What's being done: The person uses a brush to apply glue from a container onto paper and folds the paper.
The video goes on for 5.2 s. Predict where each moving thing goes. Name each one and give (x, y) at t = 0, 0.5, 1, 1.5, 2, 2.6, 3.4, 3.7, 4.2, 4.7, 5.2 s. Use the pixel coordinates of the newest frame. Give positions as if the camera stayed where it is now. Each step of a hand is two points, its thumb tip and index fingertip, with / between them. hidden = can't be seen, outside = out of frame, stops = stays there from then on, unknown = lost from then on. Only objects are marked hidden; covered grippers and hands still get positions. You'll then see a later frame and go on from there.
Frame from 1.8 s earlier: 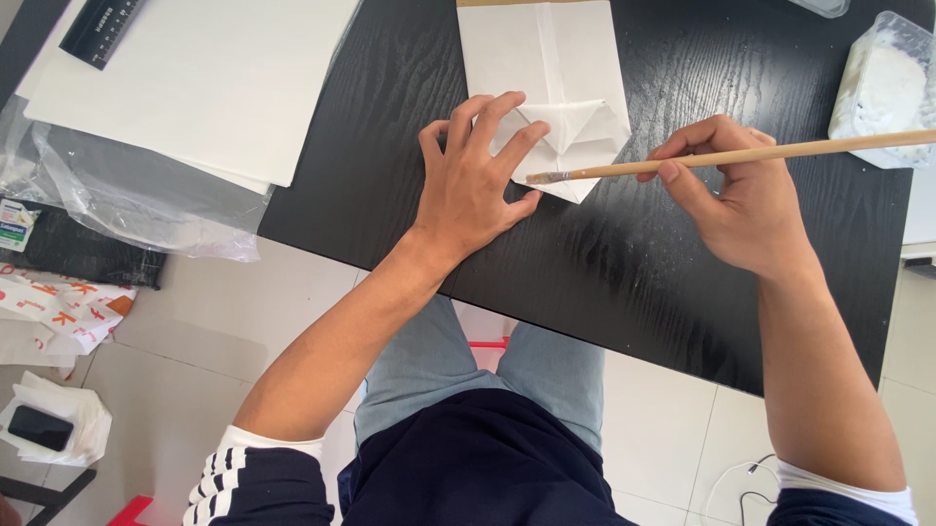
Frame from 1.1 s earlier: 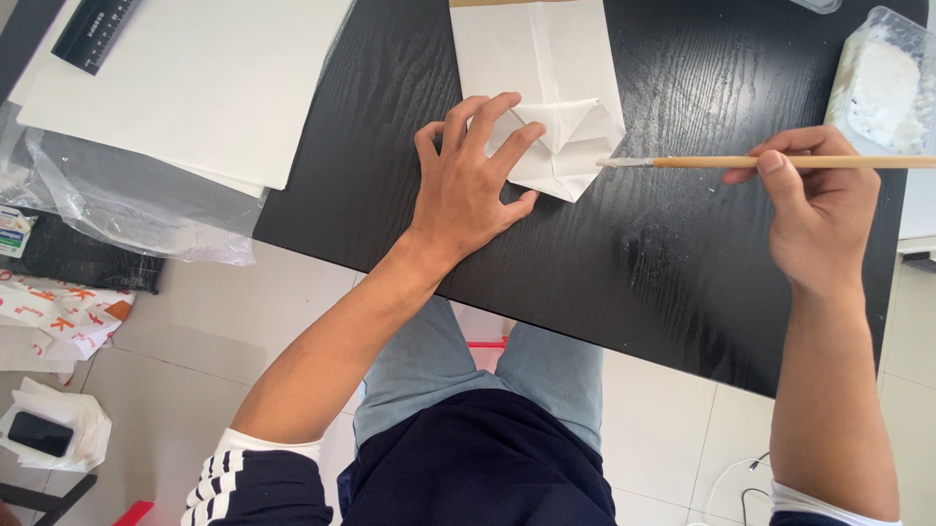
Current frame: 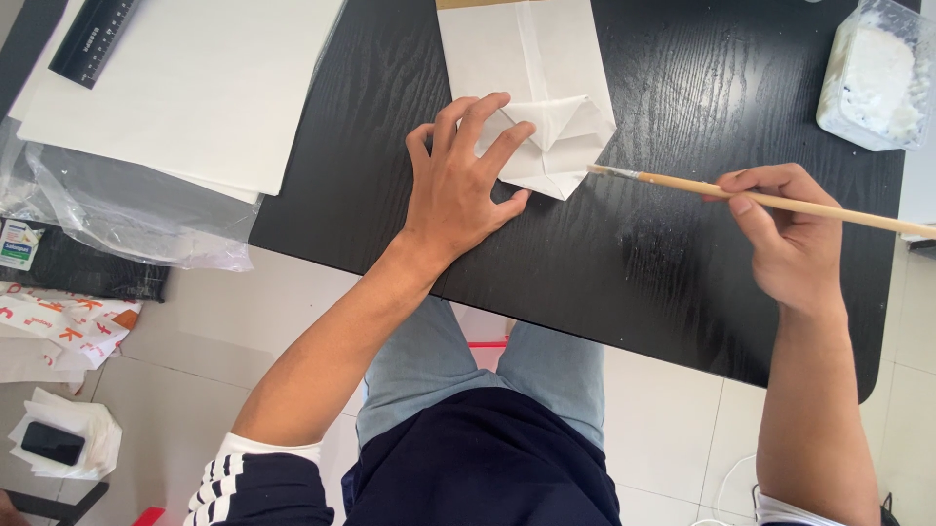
long wooden glue brush: (768, 200) (799, 184) (807, 187) (807, 190) (805, 193) (815, 167) (754, 130) (744, 146) (768, 149) stops
white folded paper bag with brown band: (524, 82) (525, 62) (525, 65) (533, 69) (505, 56) (487, 50) (482, 54) (483, 62) (480, 49) stops
left hand: (521, 189)/(528, 131) (527, 193)/(528, 129) (530, 196)/(521, 114) (522, 196)/(509, 97) (523, 194)/(495, 77) (508, 181)/(506, 137) (518, 184)/(513, 171) (525, 187)/(521, 173) (519, 179)/(522, 160) stops
right hand: (737, 191)/(733, 190) (781, 181)/(784, 173) (770, 179)/(778, 168) (768, 181)/(773, 172) (760, 183)/(763, 174) (785, 160)/(789, 159) (701, 133)/(697, 129) (683, 144)/(690, 145) (700, 146)/(705, 139) (702, 142)/(705, 137) (726, 136)/(729, 134)

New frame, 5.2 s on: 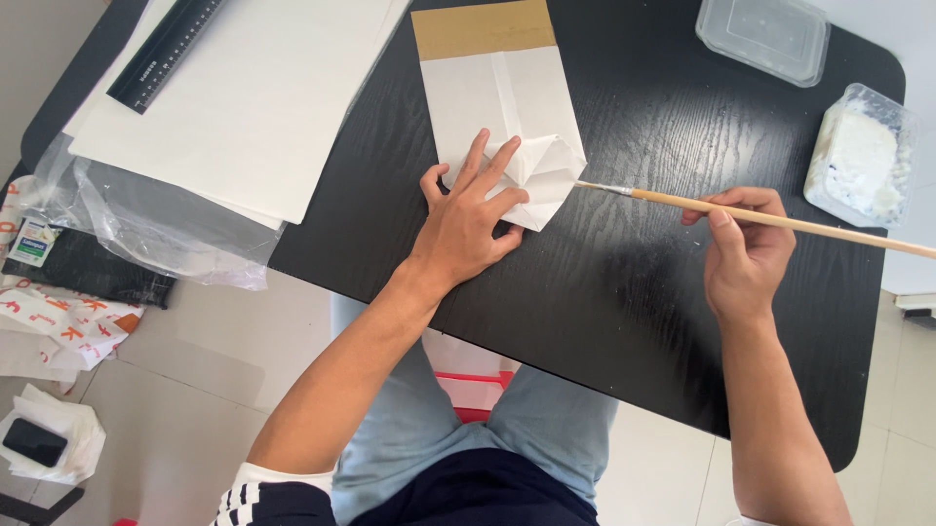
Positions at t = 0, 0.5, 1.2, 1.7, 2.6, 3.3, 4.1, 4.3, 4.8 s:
long wooden glue brush: (756, 216) (747, 215) (738, 208) (728, 213) (730, 213) (730, 215) (741, 209) (741, 210) (734, 214)
left hand: (516, 227)/(520, 208) (516, 226)/(518, 207) (511, 225)/(519, 203) (514, 225)/(517, 209) (509, 227)/(517, 163) (509, 228)/(515, 167) (529, 230)/(529, 222) (532, 231)/(525, 230) (531, 234)/(524, 231)
right hand: (715, 206)/(718, 204) (715, 203)/(712, 196) (710, 202)/(700, 196) (687, 216)/(685, 203) (684, 212)/(686, 197) (684, 214)/(684, 198) (700, 203)/(694, 203) (689, 203)/(684, 205) (679, 209)/(674, 209)

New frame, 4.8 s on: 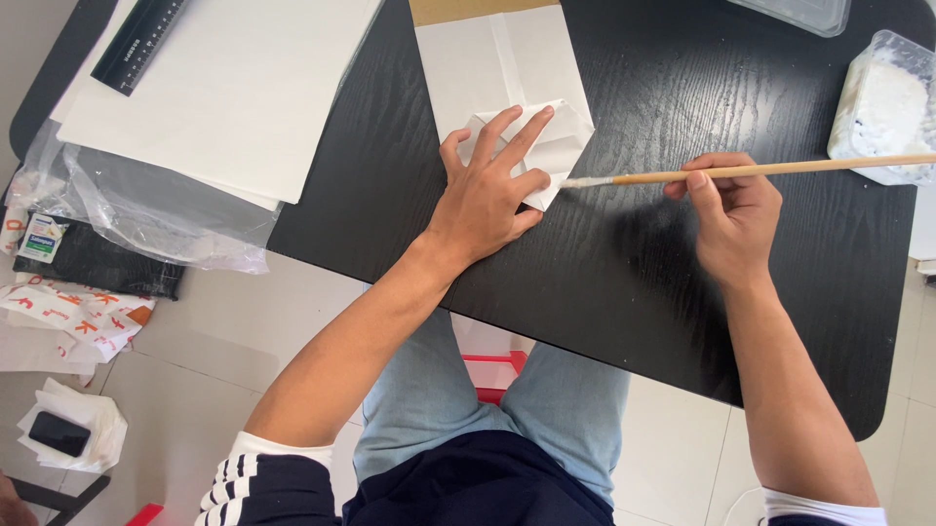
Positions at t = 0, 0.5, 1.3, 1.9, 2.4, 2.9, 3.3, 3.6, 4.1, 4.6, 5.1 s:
long wooden glue brush: (752, 171) (779, 168) (765, 139) (753, 153) (750, 171) (744, 178) (757, 175) (763, 161) (773, 169) (763, 151) (769, 167)
right hand: (692, 168)/(687, 170) (737, 157)/(729, 157) (705, 140)/(707, 141) (682, 147)/(685, 161) (654, 168)/(660, 178) (648, 175)/(652, 183) (678, 162)/(678, 163) (684, 160)/(686, 155) (690, 153)/(695, 155) (676, 158)/(681, 157) (684, 159)/(686, 152)

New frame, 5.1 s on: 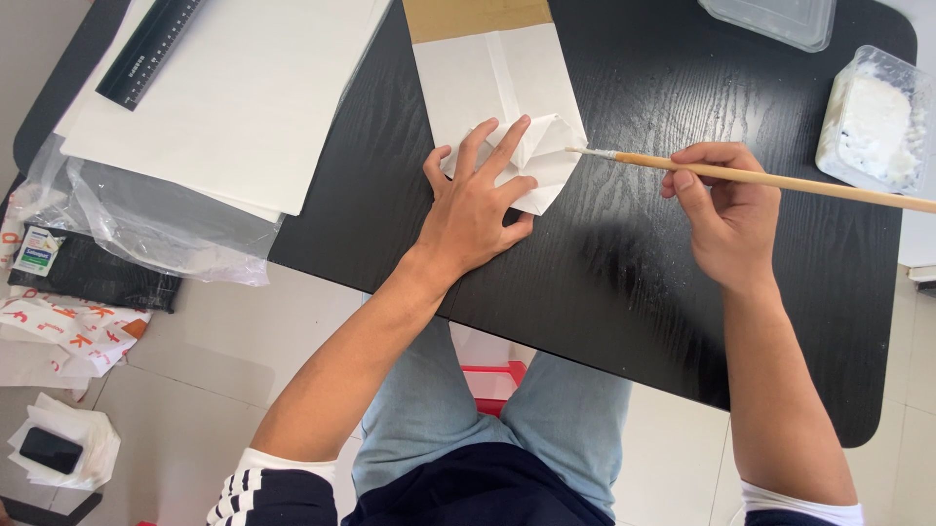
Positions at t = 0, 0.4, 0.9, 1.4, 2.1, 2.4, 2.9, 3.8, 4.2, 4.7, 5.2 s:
long wooden glue brush: (756, 177) (758, 173) (751, 171) (743, 178) (737, 170) (736, 171) (734, 177) (743, 172) (743, 172) (737, 184) (730, 188)
right hand: (675, 169)/(676, 162) (673, 171)/(673, 159) (673, 169)/(676, 167) (657, 180)/(659, 170) (661, 172)/(665, 170) (653, 173)/(656, 177) (652, 178)/(654, 182) (676, 172)/(676, 176) (670, 171)/(672, 176) (647, 182)/(651, 181) (640, 189)/(642, 190)

